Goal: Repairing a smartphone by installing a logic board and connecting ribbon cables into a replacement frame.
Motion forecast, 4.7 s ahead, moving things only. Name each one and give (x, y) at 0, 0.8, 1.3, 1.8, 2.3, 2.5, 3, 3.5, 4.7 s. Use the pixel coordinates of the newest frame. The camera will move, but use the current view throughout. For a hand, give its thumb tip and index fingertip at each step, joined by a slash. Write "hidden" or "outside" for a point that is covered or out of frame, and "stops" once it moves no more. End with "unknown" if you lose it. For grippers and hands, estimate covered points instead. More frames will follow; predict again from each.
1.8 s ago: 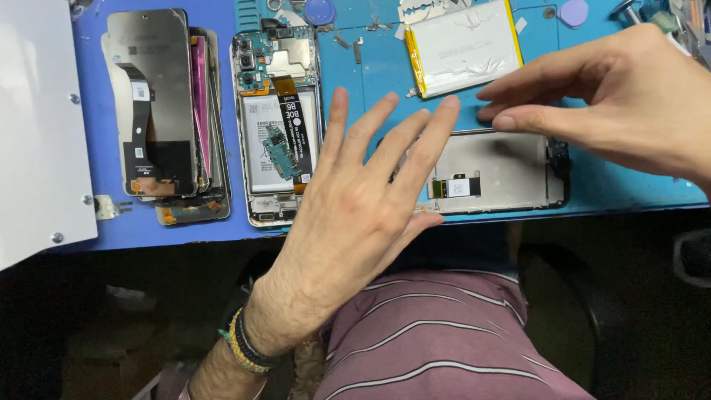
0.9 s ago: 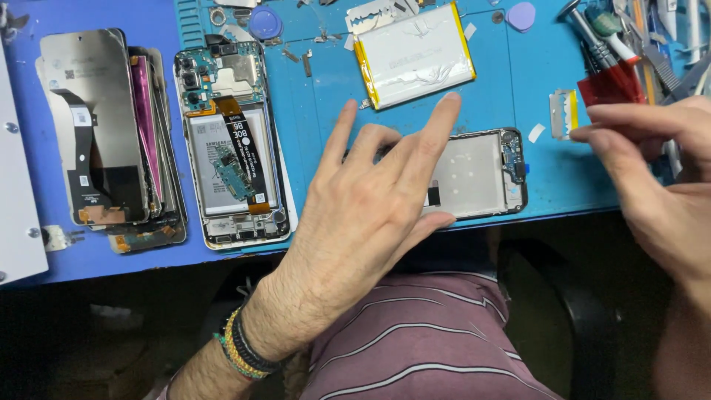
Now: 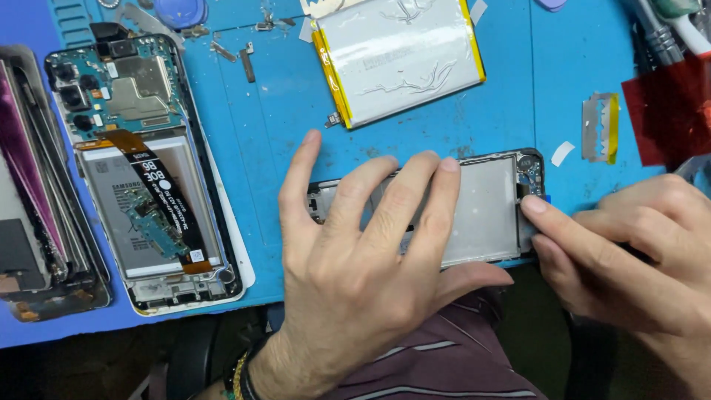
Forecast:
left hand: (514, 262)/(456, 168) (504, 250)/(457, 163) (504, 255)/(458, 168) (522, 289)/(466, 195) (451, 195)/(481, 180) (582, 323)/(493, 178) (531, 308)/(519, 195) outside (409, 326)/(422, 319)
right hand: (548, 228)/(528, 211) (556, 227)/(544, 197) (550, 222)/(541, 198) (541, 236)/(541, 221) (530, 184)/(528, 168) (538, 208)/(537, 174) (579, 232)/(597, 196) (593, 125)/(608, 59) outside

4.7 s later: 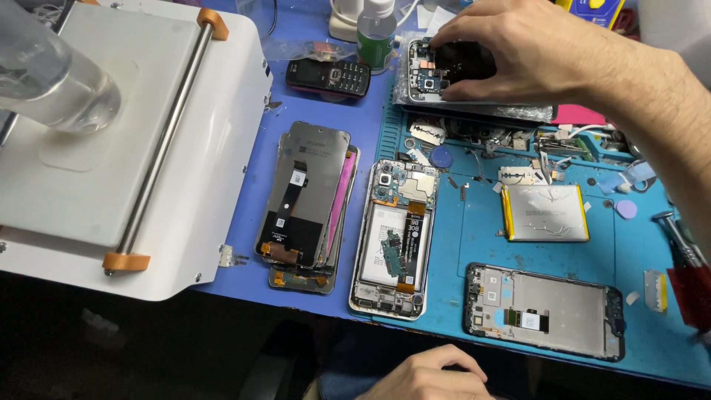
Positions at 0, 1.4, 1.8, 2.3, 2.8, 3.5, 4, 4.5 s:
blue logic board with black graphite sheet: (450, 67) (599, 92) (607, 288) (602, 301) (576, 294) (562, 373) (552, 373) (580, 339)
small black cover piece: hidden (578, 71) (602, 274) (598, 284) (580, 271) (456, 73) (456, 82) hidden
left hand: outside outside/(528, 299) (624, 376)/(581, 221) (627, 393)/(587, 237) (607, 381)/(564, 232) outside/(538, 297) outside/(527, 301) outside/(559, 283)
right hand: (454, 93)/(446, 43) (611, 158)/(632, 34) (625, 346)/(645, 235) (627, 302)/(616, 277) (605, 271)/(618, 265) (469, 67)/(482, 64) (515, 52)/(501, 56) outside/(613, 294)

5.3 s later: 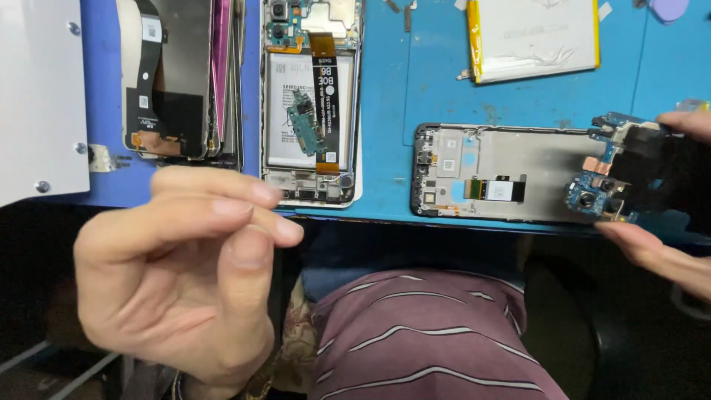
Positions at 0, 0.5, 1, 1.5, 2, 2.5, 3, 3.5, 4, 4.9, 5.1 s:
blue logic board with black graphite sheet: (635, 169) (630, 165) (594, 200) (529, 226) (322, 105) (355, 120) (372, 132) (395, 143) (410, 155) (476, 130) (452, 86)
black and orange display ribbon cable: (495, 190) (495, 190) (495, 190) (495, 190) (495, 190) (495, 190) (495, 190) (490, 196) (505, 199) (533, 205) (537, 204)
left hand: (260, 226)/(204, 206) (451, 225)/(435, 192) (468, 238)/(461, 188) (482, 221)/(520, 152) (366, 200)/(266, 104) (361, 192)/(207, 99) (366, 187)/(238, 111) (381, 206)/(280, 122) (393, 220)/(315, 125) (429, 205)/(433, 69) (415, 172)/(354, 29)
right hand: (636, 181)/(604, 157) (623, 194)/(596, 175) (574, 250)/(639, 137) (485, 277)/(504, 168) (480, 155)/(485, 131) (496, 137)/(500, 128) (503, 125)/(504, 116) (513, 199)/(502, 191) (516, 203)/(494, 176) (567, 229)/(554, 223) (570, 234)/(551, 219)

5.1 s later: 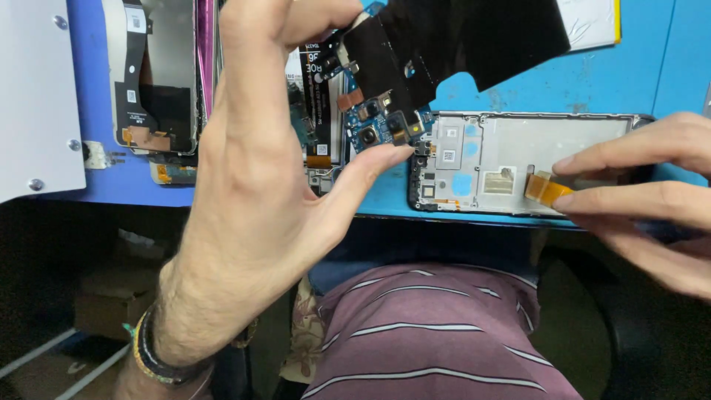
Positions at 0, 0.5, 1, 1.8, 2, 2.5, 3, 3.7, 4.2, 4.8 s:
blue logic board with black graphite sheet: (439, 53) (439, 95) (499, 180) (510, 185) (508, 185) (508, 175) (505, 171) stops
left hand: (406, 156)/outside (396, 178)/(358, 10) (428, 240)/(466, 71) (456, 196)/(508, 79) (460, 199)/(509, 69) (438, 170)/(511, 62) (451, 234)/(455, 60) (434, 202)/(393, 97) (414, 168)/(426, 124) (416, 202)/(425, 192)
right hand: (589, 224)/(566, 207) (567, 213)/(574, 187) (573, 218)/(569, 183) (556, 215)/(546, 189) (560, 234)/(546, 188) (556, 211)/(550, 179) (562, 212)/(555, 170) (562, 222)/(544, 168) (559, 222)/(547, 173) (561, 220)/(551, 176)

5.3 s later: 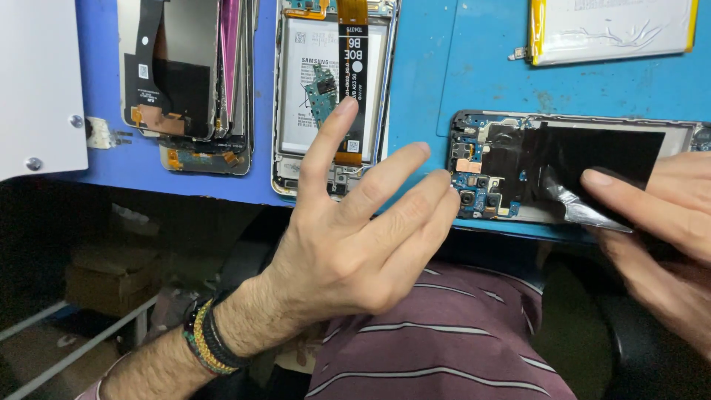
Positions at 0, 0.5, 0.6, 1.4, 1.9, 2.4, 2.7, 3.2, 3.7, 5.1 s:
left hand: (453, 195)/(453, 190) (467, 172)/(469, 163) (463, 172)/(462, 168) (478, 133)/(484, 118) (511, 218)/(501, 118) (514, 228)/(548, 203) (509, 212)/(523, 190) (512, 220)/(513, 187) (477, 217)/(508, 190) (459, 232)/(498, 87)

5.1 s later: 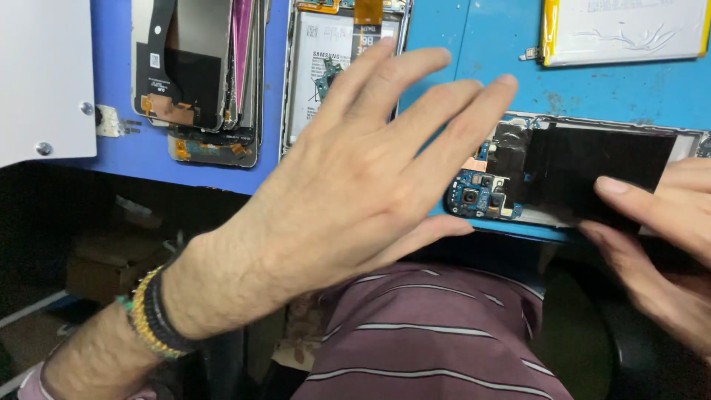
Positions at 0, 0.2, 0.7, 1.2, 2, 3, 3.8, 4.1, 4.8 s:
blue logic board with black graphite sheet: (558, 169) (551, 168) (546, 166) (547, 160) (553, 161) (553, 160) (547, 155) (538, 156) (544, 157)
left hand: (463, 227)/(506, 82) (495, 219)/(510, 98) (486, 220)/(506, 111) (480, 225)/(508, 112) (505, 201)/(500, 110) (494, 188)/(507, 101) (489, 140)/(472, 144) (450, 152)/(473, 130) (478, 155)/(502, 102)
right hand: (600, 233)/(610, 181) (591, 231)/(601, 181) (584, 231)/(605, 175) (597, 210)/(610, 172) (624, 210)/(626, 189) (608, 192)/(635, 166) (607, 183)/(628, 161) (621, 182)/(631, 161) (630, 188)/(634, 156)

